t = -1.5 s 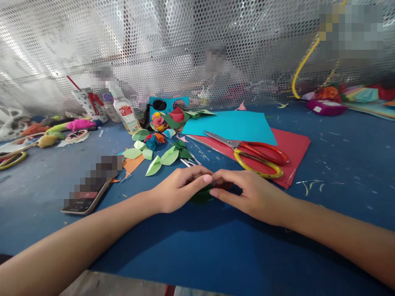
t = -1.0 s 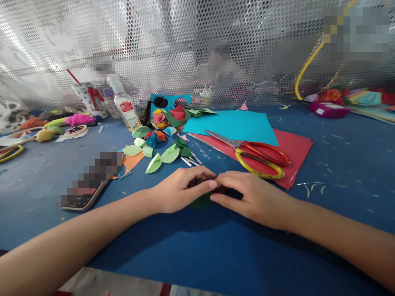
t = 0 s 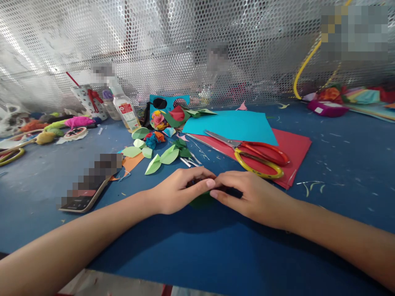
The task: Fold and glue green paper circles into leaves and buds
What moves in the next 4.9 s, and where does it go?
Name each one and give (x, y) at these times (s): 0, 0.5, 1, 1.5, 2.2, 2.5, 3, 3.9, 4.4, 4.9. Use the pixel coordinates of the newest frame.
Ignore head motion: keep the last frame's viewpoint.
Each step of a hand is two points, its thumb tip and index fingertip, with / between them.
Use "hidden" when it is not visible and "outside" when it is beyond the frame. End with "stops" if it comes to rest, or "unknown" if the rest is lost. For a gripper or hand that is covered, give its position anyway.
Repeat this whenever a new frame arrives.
dark green folded paper leaf: (201, 201) (203, 206) (203, 206) (202, 205) (203, 206) (202, 206) (207, 185) (206, 175) (209, 170) (208, 176)
left hand: (215, 181)/(218, 185) (218, 193)/(218, 186) (218, 194)/(218, 187) (217, 194)/(217, 187) (218, 194)/(216, 187) (217, 192)/(218, 186) (218, 193)/(220, 179) (212, 179)/(213, 179) (211, 176)/(211, 166) (210, 172)/(210, 164)
right hand: (214, 191)/(210, 194) (216, 194)/(215, 199) (217, 195)/(213, 199) (217, 195)/(216, 201) (216, 196)/(214, 199) (215, 195)/(215, 199) (221, 182)/(222, 189) (216, 185)/(220, 189) (219, 180)/(229, 189) (220, 182)/(212, 180)

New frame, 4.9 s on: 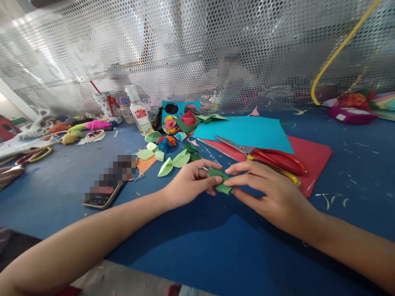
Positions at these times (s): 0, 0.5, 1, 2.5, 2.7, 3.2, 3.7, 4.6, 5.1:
dark green folded paper leaf: (222, 181) (220, 192) (215, 201) (214, 198) (214, 198) (212, 195) stops
left hand: (224, 177)/(224, 168) (222, 182)/(223, 185) (217, 192)/(217, 193) (210, 193)/(209, 195) (212, 192)/(212, 192) (216, 183)/(213, 187) (218, 183)/(217, 188) stops
right hand: (234, 187)/(226, 185) (228, 186)/(223, 176) (226, 190)/(220, 191) (228, 191)/(224, 194) (224, 190)/(220, 190) (222, 183)/(219, 185) (222, 179)/(219, 182) (221, 181)/(218, 185) (222, 181)/(223, 188)

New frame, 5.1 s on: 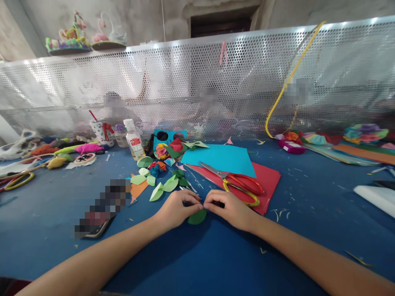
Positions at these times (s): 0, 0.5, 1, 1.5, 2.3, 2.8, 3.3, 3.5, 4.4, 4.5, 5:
dark green folded paper leaf: (197, 215) (199, 216) (200, 216) (202, 211) (209, 214) stops

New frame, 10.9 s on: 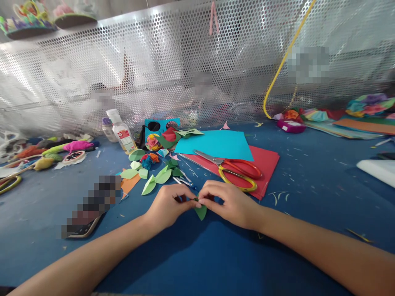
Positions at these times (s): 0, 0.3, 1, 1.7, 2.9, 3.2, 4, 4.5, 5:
dark green folded paper leaf: (201, 210) (200, 213) (201, 214) (201, 216) (198, 201) (199, 206) (198, 210) stops
left hand: (200, 202)/(197, 203) (201, 204)/(194, 206) (201, 208)/(192, 207) (200, 212)/(192, 209) (198, 193)/(195, 188) (200, 196)/(196, 192) (198, 205)/(201, 203) stops
right hand: (203, 199)/(202, 204) (202, 202)/(200, 207) (202, 204)/(201, 207) (202, 207)/(199, 210) (206, 192)/(204, 196) (202, 190)/(201, 190) (210, 201)/(209, 203) (206, 201)/(203, 202) (206, 201)/(202, 203)

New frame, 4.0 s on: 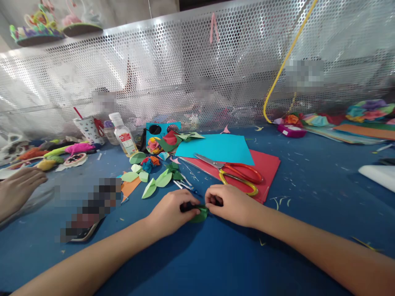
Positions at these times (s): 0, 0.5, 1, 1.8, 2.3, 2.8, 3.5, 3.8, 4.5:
dark green folded paper leaf: (199, 215) (199, 215) (198, 216) (200, 214) (199, 215) (204, 203) (201, 203) (202, 205) (201, 200)
left hand: (199, 210)/(202, 208) (199, 211)/(201, 209) (200, 211)/(200, 210) (199, 212)/(202, 210) (199, 208)/(204, 208) (199, 199)/(200, 197) (197, 201)/(200, 200) (197, 203)/(200, 203) (195, 199)/(197, 200)
right hand: (211, 206)/(211, 207) (207, 205)/(204, 207) (207, 205)/(203, 207) (211, 207)/(205, 211) (206, 203)/(205, 206) (208, 196)/(204, 199) (208, 200)/(200, 200) (206, 202)/(201, 203) (205, 197)/(203, 199)

